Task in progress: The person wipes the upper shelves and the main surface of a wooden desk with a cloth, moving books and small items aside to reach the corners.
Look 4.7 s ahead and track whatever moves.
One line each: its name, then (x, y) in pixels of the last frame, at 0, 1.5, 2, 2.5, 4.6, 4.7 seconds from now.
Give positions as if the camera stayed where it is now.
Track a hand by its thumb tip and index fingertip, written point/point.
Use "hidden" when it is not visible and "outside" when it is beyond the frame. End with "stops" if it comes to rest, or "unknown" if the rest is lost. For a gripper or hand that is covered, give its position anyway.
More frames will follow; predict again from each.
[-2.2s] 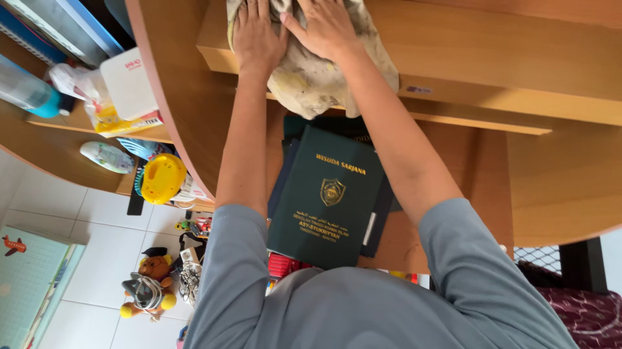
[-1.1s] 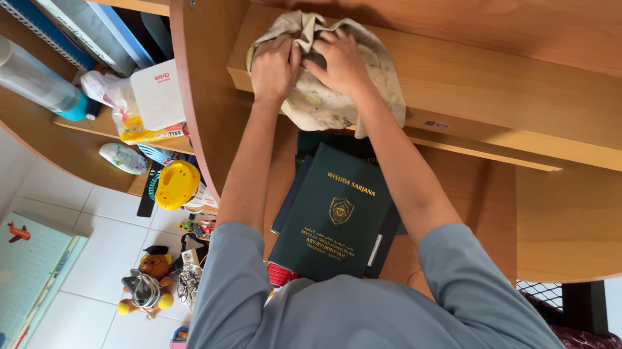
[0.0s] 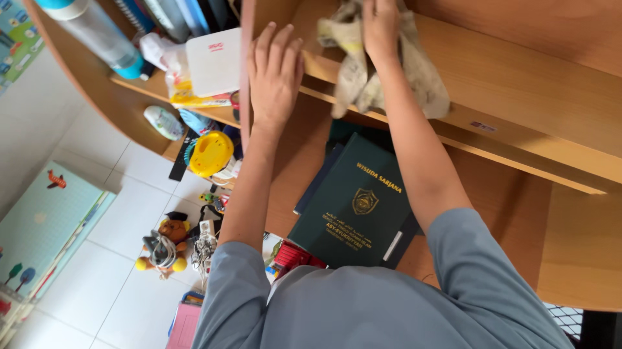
beige cleaning cloth: (384, 60) (364, 60) (360, 70) (362, 70) hidden (454, 72)
left hand: (297, 56)/(295, 36) (285, 81)/(273, 51) (281, 79)/(272, 52) (278, 74)/(269, 47) (404, 82)/(405, 56) (404, 82)/(406, 55)
right hand: (366, 0)/outside (303, 25)/(303, 17) (338, 8)/(343, 17) (296, 40)/(301, 18) unknown

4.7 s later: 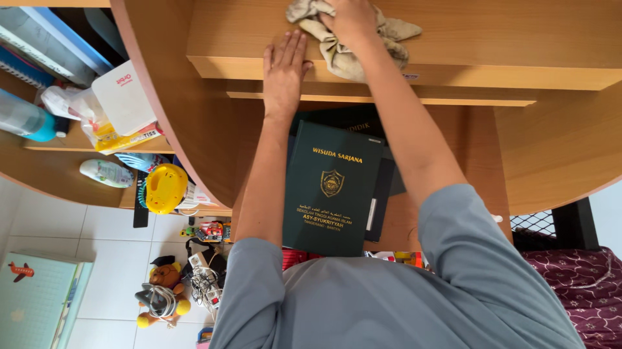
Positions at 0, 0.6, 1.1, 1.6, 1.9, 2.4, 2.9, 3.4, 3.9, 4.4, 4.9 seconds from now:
beige cleaning cloth: (358, 37) (455, 45) (547, 75) (385, 86) (411, 76) (573, 107) (506, 48) (461, 39) (497, 47) (550, 50) (503, 35)
left hand: (311, 63)/(302, 36) (311, 63)/(302, 38) (310, 60)/(302, 34) (314, 61)/(309, 34) (365, 71)/(366, 44) (384, 68)/(389, 48) (451, 71)/(450, 50) (453, 69)/(448, 56) (452, 68)/(450, 53) (453, 68)/(448, 55) (503, 77)/(499, 43)
right hand: (321, 16)/outside (463, 35)/(470, 18) (560, 40)/(575, 45) (383, 69)/(394, 57) (408, 71)/(418, 51) (592, 92)/(611, 72) (460, 3)/(463, 1) (424, 0)/outside (523, 11)/(530, 5) (594, 25)/(613, 18) (508, 55)/(520, 30)

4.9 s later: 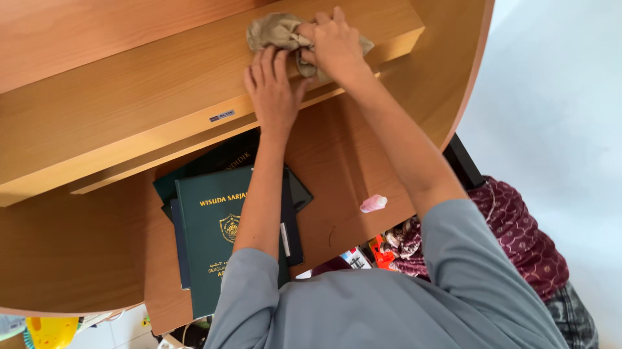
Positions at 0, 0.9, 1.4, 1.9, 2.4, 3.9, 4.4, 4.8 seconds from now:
beige cleaning cloth: (292, 39) (339, 26) (335, 25) (352, 36) (354, 37) hidden (355, 54) (353, 89)
left hand: (309, 77)/(282, 51) (313, 75)/(289, 44) (324, 69)/(289, 51) (324, 66)/(287, 52) (323, 66)/(288, 49) (327, 69)/(293, 46) (326, 65)/(293, 48) (325, 68)/(299, 46)
right hand: (307, 54)/(302, 29) (299, 19)/outside outside outside (369, 1)/outside unknown

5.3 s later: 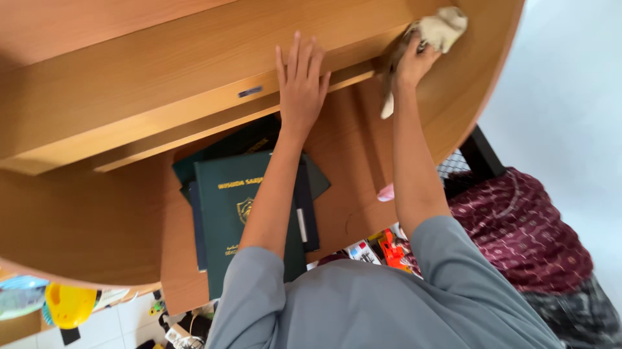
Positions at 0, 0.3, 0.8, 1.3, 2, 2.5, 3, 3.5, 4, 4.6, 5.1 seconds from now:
beige cleaning cloth: (430, 41) (402, 50) (258, 99) (194, 121) (39, 162) (15, 166) (126, 224) (60, 206) outside (16, 30) (64, 14)
left hand: (327, 70)/(320, 50) (305, 119)/(299, 104) (265, 144)/(256, 131) (152, 176)/(149, 169) (69, 232)/(64, 219) (72, 227)/(75, 214) (140, 233)/(140, 224) (6, 217)/(16, 200) outside (17, 51)/outside (92, 26)/(33, 2)
right hand: (422, 33)/(430, 28) (381, 49)/(394, 42) (245, 108)/(253, 94) (158, 117)/(170, 109) (45, 182)/(29, 167) (17, 173)/outside (99, 205)/(102, 189) (71, 174)/(63, 141) (26, 29)/(22, 21) (14, 36)/outside (72, 6)/(66, 3)

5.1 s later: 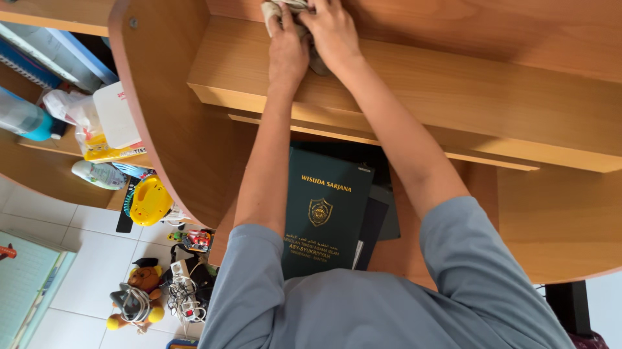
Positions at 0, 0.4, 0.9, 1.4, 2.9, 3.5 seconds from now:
beige cleaning cloth: (296, 24) (387, 38) (507, 72) (606, 104) (504, 83) (331, 33)
left hand: (306, 38)/(281, 4) (401, 56)/(378, 28) (514, 96)/(505, 61) (574, 128)/(586, 93) (429, 62)/(429, 46) (276, 44)/(272, 25)
right hand: (309, 25)/(307, 20) (406, 46)/(401, 43) (532, 81)/(519, 69) outside (489, 49)/(537, 39) (310, 28)/outside

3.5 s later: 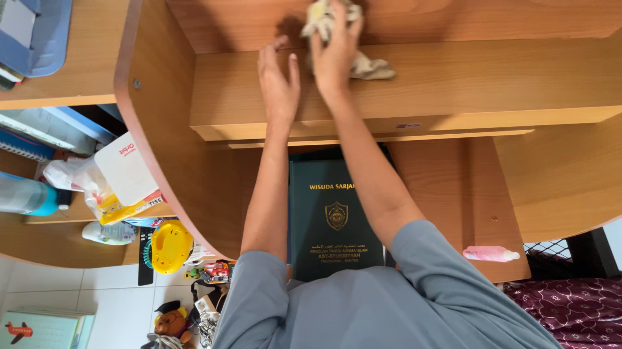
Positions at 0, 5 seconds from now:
left hand: (291, 55)/(284, 38) (540, 91)/(556, 68)

